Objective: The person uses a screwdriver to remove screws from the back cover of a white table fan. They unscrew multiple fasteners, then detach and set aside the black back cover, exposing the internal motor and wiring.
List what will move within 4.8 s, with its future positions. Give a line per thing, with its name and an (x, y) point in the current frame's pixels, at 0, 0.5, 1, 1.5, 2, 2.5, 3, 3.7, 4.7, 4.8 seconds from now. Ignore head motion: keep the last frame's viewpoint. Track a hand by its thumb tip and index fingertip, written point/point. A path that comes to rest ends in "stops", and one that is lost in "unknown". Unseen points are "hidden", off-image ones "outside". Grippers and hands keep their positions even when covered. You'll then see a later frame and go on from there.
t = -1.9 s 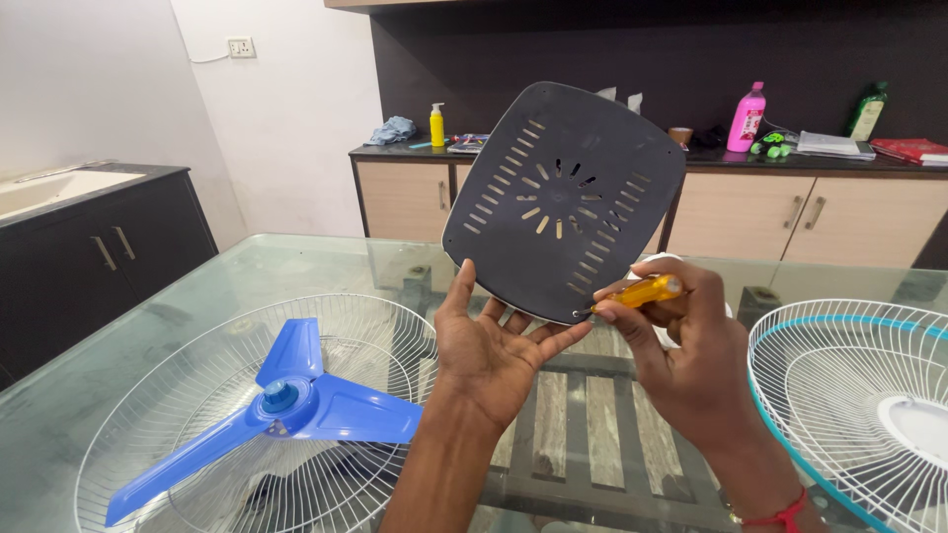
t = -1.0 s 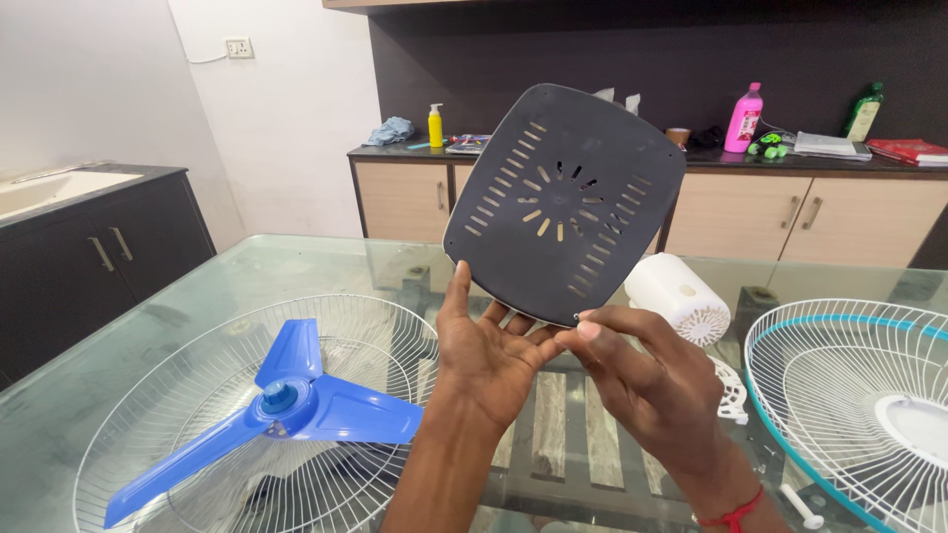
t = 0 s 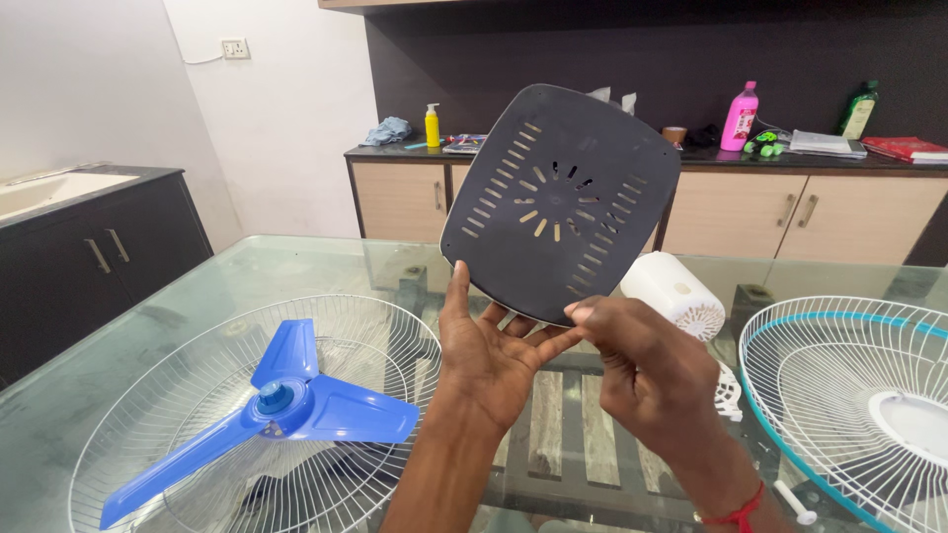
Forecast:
yellow-handled screwdriver: hidden (632, 301) (616, 306) (613, 314) (628, 309) (620, 309) (624, 311) (628, 306) (631, 306) (625, 302)
right hand: (590, 324)/(588, 305) (602, 312)/(642, 261) (599, 310)/(628, 273) (595, 319)/(625, 287) (599, 318)/(642, 284) (600, 319)/(629, 282) (596, 319)/(640, 282) (601, 320)/(658, 286) (609, 312)/(672, 282) (615, 312)/(670, 280)

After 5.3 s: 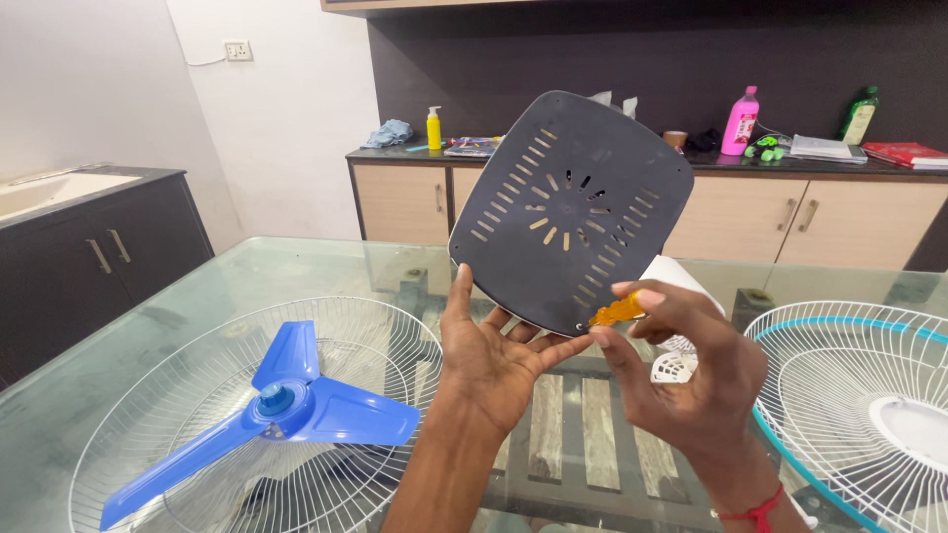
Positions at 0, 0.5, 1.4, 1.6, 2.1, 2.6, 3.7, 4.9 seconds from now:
right hand: (597, 332)/(652, 296) (607, 316)/(649, 288) (609, 321)/(652, 286) (597, 325)/(644, 290) (606, 322)/(646, 280) (607, 322)/(649, 280) (592, 329)/(640, 282) (609, 328)/(642, 279)

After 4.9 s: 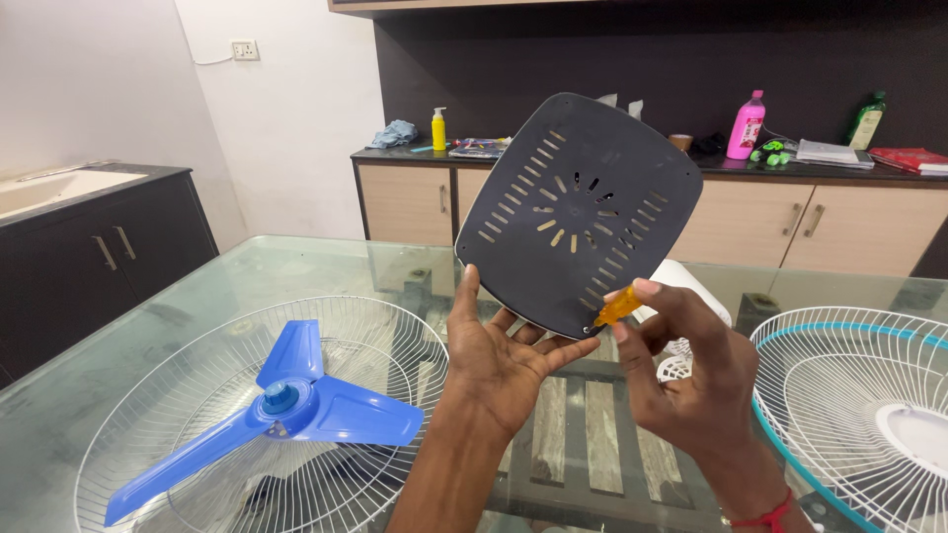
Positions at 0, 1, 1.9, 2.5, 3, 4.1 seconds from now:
right hand: (614, 330)/(648, 281) (605, 329)/(654, 279) (620, 321)/(659, 280) (613, 325)/(670, 280) (594, 341)/(657, 287) (609, 333)/(651, 285)

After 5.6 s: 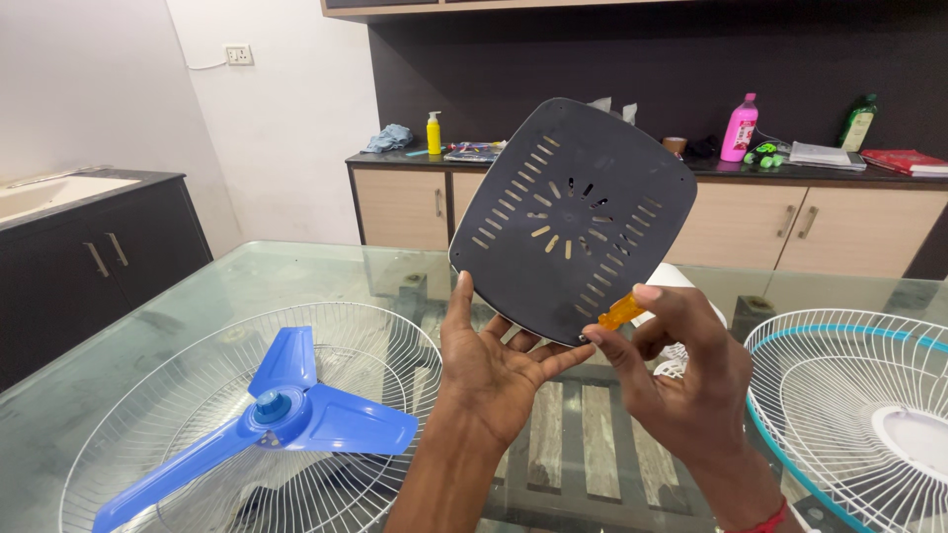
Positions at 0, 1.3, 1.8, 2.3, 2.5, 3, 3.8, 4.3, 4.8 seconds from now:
yellow-handled screwdriver: (621, 312) (670, 313) (618, 353) (612, 351) (667, 322) (720, 326) (750, 377) (741, 406) (718, 427)
small silver screw: (581, 338) (580, 336) (579, 335) (578, 333) (592, 311) hidden hidden hidden hidden
right hand: (593, 336)/(647, 285) (651, 332)/(627, 282) (579, 349)/(596, 337) (579, 360)/(588, 328) (605, 310)/(602, 304) (685, 314)/(684, 330) (732, 406)/(753, 387) (753, 435)/(751, 420) (738, 470)/(740, 450)

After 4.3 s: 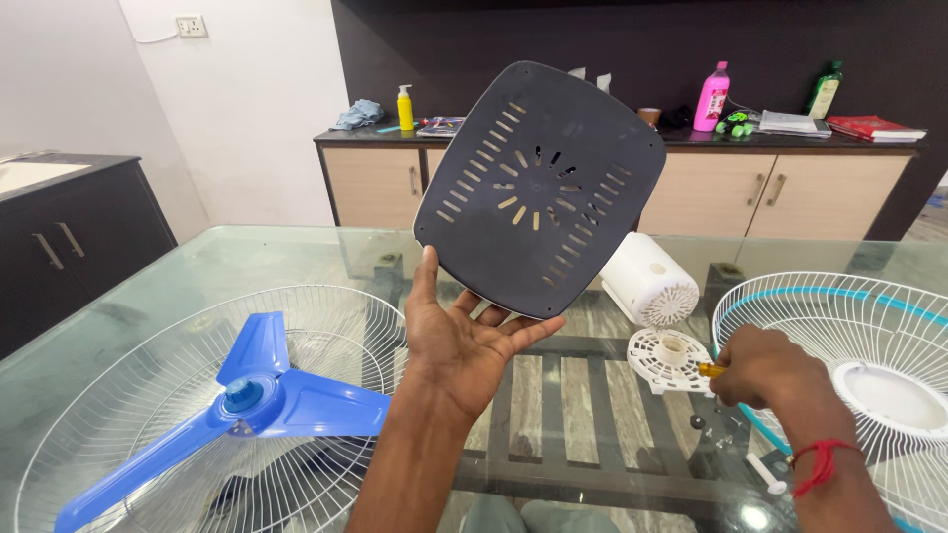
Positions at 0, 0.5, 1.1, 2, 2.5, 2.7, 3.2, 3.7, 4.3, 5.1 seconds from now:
fan body with black vented cover: (539, 190) (540, 189) (542, 188) (545, 198) (534, 261) (537, 289) (546, 340) (545, 373) (539, 380) (532, 386)
yellow-handled screwdriver: (714, 370) (692, 391) (691, 391) (648, 291) (662, 286) (667, 302) (666, 335) (654, 361) (642, 370) (675, 320)
left hand: (431, 257)/(502, 278) (430, 258)/(502, 277) (432, 258)/(503, 277) (421, 261)/(510, 286) (465, 267)/(471, 260) (471, 314)/(468, 297) (472, 378)/(474, 339) (461, 420)/(469, 376) (457, 428)/(464, 383) (464, 405)/(473, 345)
right hand: (725, 396)/(723, 383) (711, 431)/(713, 412) (712, 437)/(718, 415) (608, 266)/(597, 284) (620, 289)/(621, 316) (619, 307)/(658, 345) (626, 370)/(656, 377) (626, 411)/(627, 384) (618, 416)/(613, 383) (644, 351)/(643, 327)

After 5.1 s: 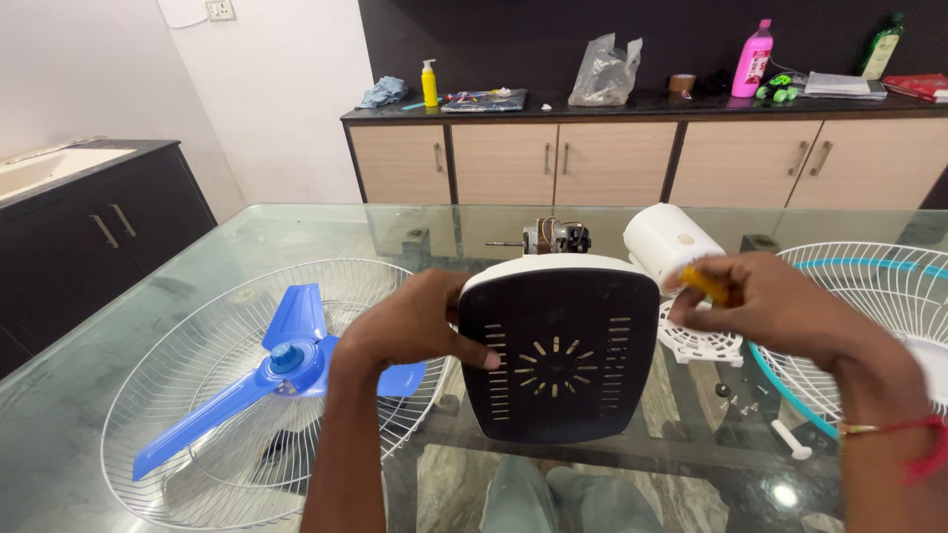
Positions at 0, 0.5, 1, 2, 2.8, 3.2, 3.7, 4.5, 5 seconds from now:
yellow-handled screwdriver: (705, 286) (736, 198) (682, 207) (667, 203) (657, 205) (685, 202) (685, 200) (592, 250) (578, 256)
left hand: (489, 369)/(498, 312) (531, 318)/(520, 259) (535, 308)/(531, 261) (541, 299)/(539, 262) (532, 297)/(530, 260) (516, 298)/(515, 265) (519, 299)/(518, 265) (466, 345)/(472, 263) (468, 348)/(480, 271)
right hand: (672, 317)/(671, 294) (722, 193)/(723, 168) (660, 198)/(680, 190) (644, 198)/(735, 125) (651, 194)/(686, 133) (662, 200)/(709, 133) (658, 195)/(708, 133) (572, 250)/(627, 210) (560, 258)/(587, 226)

